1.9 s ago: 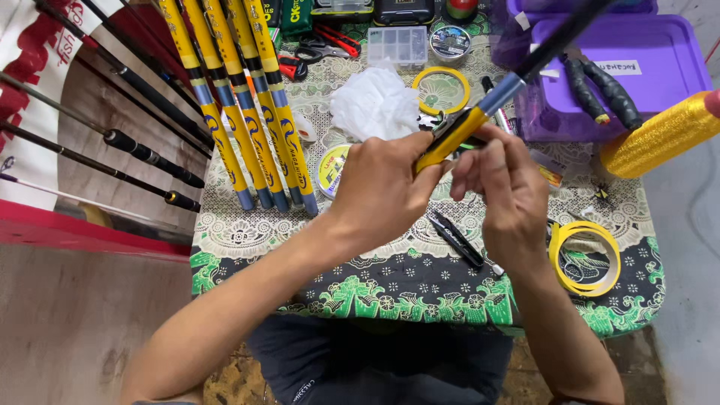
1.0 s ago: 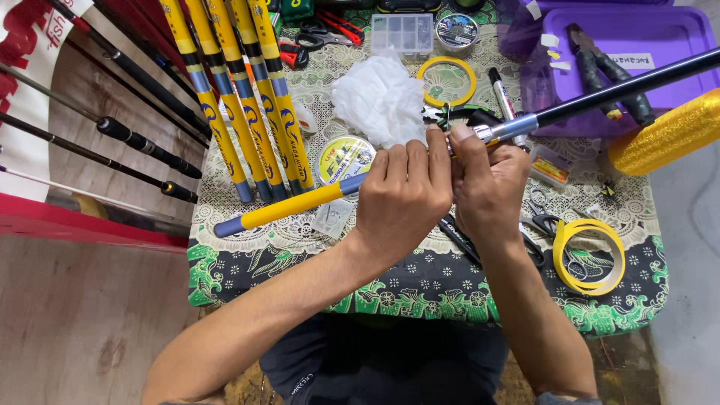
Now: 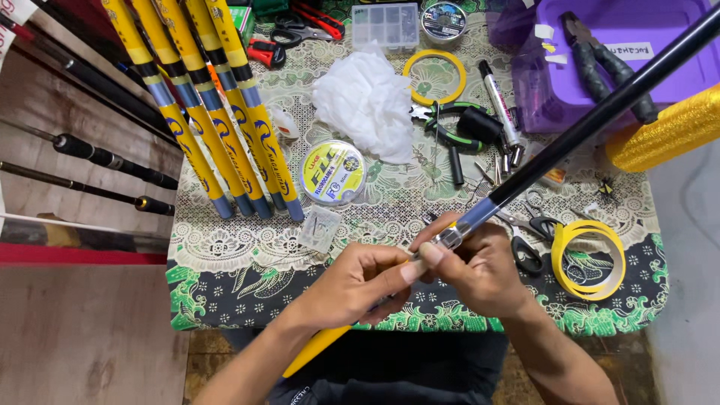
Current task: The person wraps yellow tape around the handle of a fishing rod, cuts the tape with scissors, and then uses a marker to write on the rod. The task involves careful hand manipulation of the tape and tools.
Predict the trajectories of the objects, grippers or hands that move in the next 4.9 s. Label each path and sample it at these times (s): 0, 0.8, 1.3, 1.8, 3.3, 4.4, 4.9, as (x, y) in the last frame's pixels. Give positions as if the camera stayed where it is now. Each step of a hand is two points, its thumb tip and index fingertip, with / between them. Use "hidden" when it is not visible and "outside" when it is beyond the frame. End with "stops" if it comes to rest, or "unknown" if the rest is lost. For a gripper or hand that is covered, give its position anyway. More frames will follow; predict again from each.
yellow and black fishing rod with metal reel seat: (467, 222) (436, 232) (412, 227) (410, 225) (405, 220) (404, 175) (399, 188)
thin yellow tape roll: (586, 264) (586, 264) (586, 264) (586, 264) (672, 270) (403, 263) (417, 252)
wider yellow tape roll: (589, 258) (589, 258) (595, 255) (637, 270) (635, 278) stops
left hand: (421, 269)/(402, 301) (400, 275)/(388, 304) (388, 267)/(392, 291) (386, 268)/(399, 277) (381, 265)/(394, 276) (374, 228)/(369, 258) (370, 239)/(385, 246)
right hand: (425, 246)/(415, 249) (441, 278)/(443, 243) (551, 270)/(570, 265) (626, 288)/(638, 286) (677, 291)/(679, 299) (415, 251)/(410, 249) (439, 248)/(434, 245)

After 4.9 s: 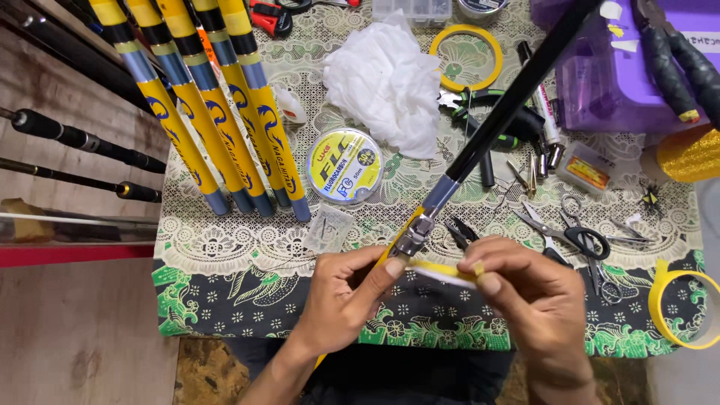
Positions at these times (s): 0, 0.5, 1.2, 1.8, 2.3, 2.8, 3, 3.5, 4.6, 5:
yellow and black fishing rod with metal reel seat: (434, 202) (447, 226) (447, 233) (448, 234) (449, 234) (447, 234) (455, 239) (444, 239) (434, 251) (434, 265)
thin yellow tape roll: (447, 273) (493, 266) (492, 269) (493, 271) (494, 269) (507, 269) (505, 265) (495, 269) (488, 257) (480, 256)
left hand: (399, 264)/(414, 270) (410, 287)/(413, 293) (404, 294)/(408, 285) (403, 298)/(403, 290) (404, 296)/(402, 291) (404, 298)/(401, 290) (408, 303)/(409, 293) (404, 304)/(414, 301) (391, 310)/(407, 324) (388, 320)/(406, 344)
right hand: (482, 279)/(475, 273) (455, 257)/(449, 255) (455, 256)/(455, 263) (453, 257)/(452, 259) (452, 254)/(456, 264) (447, 251)/(467, 258) (447, 254)/(438, 228) (474, 248)/(470, 244) (461, 265)/(489, 303) (454, 273)/(471, 300)

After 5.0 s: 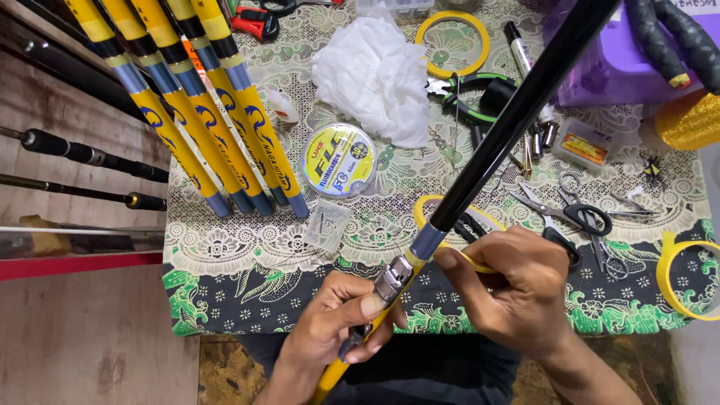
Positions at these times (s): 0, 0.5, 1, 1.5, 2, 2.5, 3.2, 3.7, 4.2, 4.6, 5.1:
yellow and black fishing rod with metal reel seat: (423, 247) (442, 266) (438, 272) (421, 283) (431, 295) (455, 314) (454, 298) (451, 265) (444, 202) (449, 209) (459, 214)
thin yellow tape roll: (461, 233) (445, 234) (411, 276) (390, 285) (401, 291) (425, 301) (409, 236) (445, 265) (507, 307) (484, 292) (497, 275)
left hand: (380, 303)/(401, 327) (389, 315)/(413, 342) (375, 324)/(377, 350) (356, 335)/(322, 375) (370, 340)/(327, 372) (389, 351)/(326, 375) (389, 339)/(342, 359) (382, 316)/(348, 328) (370, 271)/(347, 248) (369, 276)/(347, 247) (379, 281)/(360, 250)
right hand: (440, 253)/(460, 278) (446, 265)/(469, 287) (446, 304)/(432, 304) (488, 331)/(495, 300) (426, 279)/(436, 238) (402, 275)/(396, 236) (412, 214)/(390, 189) (468, 373)/(483, 292) (530, 397)/(572, 323) (540, 351)/(515, 322) (492, 284)/(481, 283)

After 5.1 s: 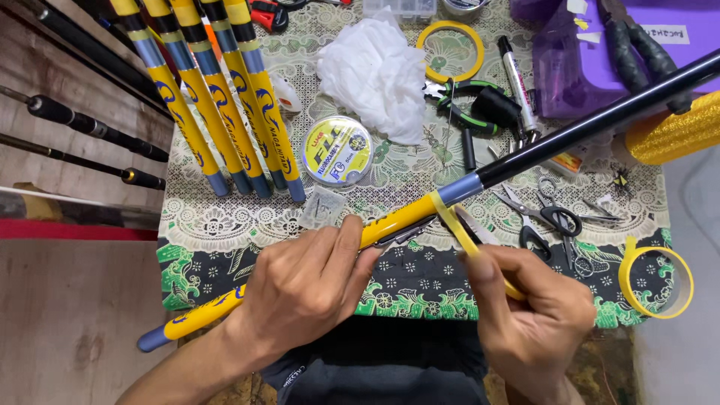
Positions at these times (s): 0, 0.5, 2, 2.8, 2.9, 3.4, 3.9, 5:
yellow and black fishing rod with metal reel seat: (452, 194) (457, 203) (436, 226) (446, 243) (447, 249) (456, 258) (457, 251) (419, 235)
thin yellow tape roll: (481, 251) (478, 249) (452, 238) (421, 255) (417, 254) (430, 254) (427, 248) (471, 245)
left hand: (378, 249)/(362, 222) (380, 262)/(364, 231) (383, 275)/(366, 305) (393, 288)/(399, 305) (395, 292)/(382, 319) (415, 299)/(417, 319) (437, 293)/(414, 264) (444, 252)/(434, 229)
right hand: (477, 257)/(467, 259) (467, 240)/(478, 283) (444, 245)/(448, 266) (441, 258)/(425, 232) (444, 264)/(425, 247) (460, 268)/(437, 257) (458, 264)/(441, 264) (460, 263)/(459, 248)

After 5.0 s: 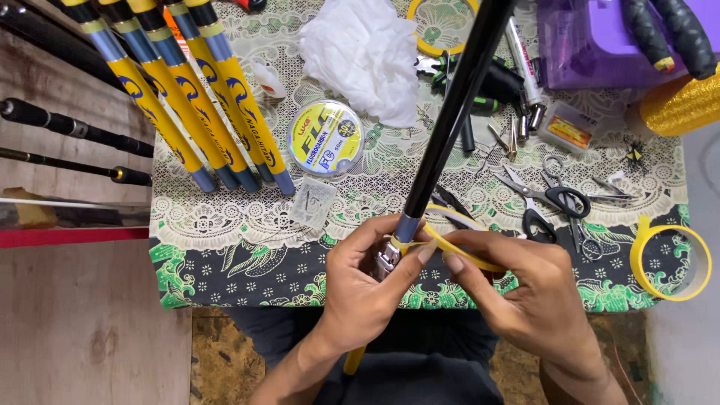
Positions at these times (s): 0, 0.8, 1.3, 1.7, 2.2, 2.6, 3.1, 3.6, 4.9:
yellow and black fishing rod with metal reel seat: (405, 232) (379, 237) (378, 244) (379, 245) (380, 248) (387, 251) (375, 242) (372, 234) (479, 201)
thin yellow tape roll: (461, 240) (430, 248) (421, 257) (425, 263) (425, 268) (422, 262) (419, 255) (419, 253) (506, 175)
black thread snips: (456, 205) (456, 215) (461, 205) (462, 210) (430, 241) (447, 234) (469, 225) (462, 232) (462, 232)
left hand: (431, 249)/(421, 225) (407, 255)/(395, 227) (406, 262)/(392, 237) (406, 265)/(395, 239) (407, 268)/(393, 242) (410, 271)/(396, 234) (407, 262)/(389, 231) (404, 253)/(386, 228) (408, 325)/(412, 304)
right hand: (449, 260)/(450, 243) (448, 226)/(476, 214) (449, 211)/(479, 198) (455, 216)/(476, 218) (445, 257)/(444, 224) (432, 250)/(421, 241) (467, 247)/(475, 180) (431, 274)/(415, 245) (471, 214)/(521, 195)

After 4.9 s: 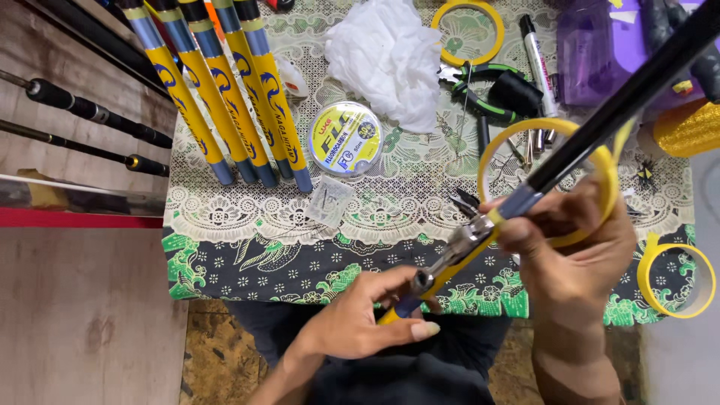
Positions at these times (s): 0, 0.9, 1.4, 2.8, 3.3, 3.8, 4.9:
yellow and black fishing rod with metal reel seat: (512, 207) (566, 46) (588, 63) (581, 64) (579, 62) (578, 64) (559, 62)
thin yellow tape roll: (548, 182) (528, 243) (511, 264) (526, 253) (529, 251) (530, 250) (508, 235)
left hand: (433, 326)/(434, 306) (455, 242)/(455, 209) (424, 248)/(442, 222) (439, 241)/(438, 237) (441, 236)/(443, 222) (443, 233)/(446, 220) (437, 226)/(436, 219)
right hand: (505, 219)/(556, 203) (582, 283)/(540, 260) (522, 298)/(510, 285) (488, 256)/(492, 263) (480, 243)/(494, 257) (482, 241)/(497, 255) (474, 228)/(482, 242)

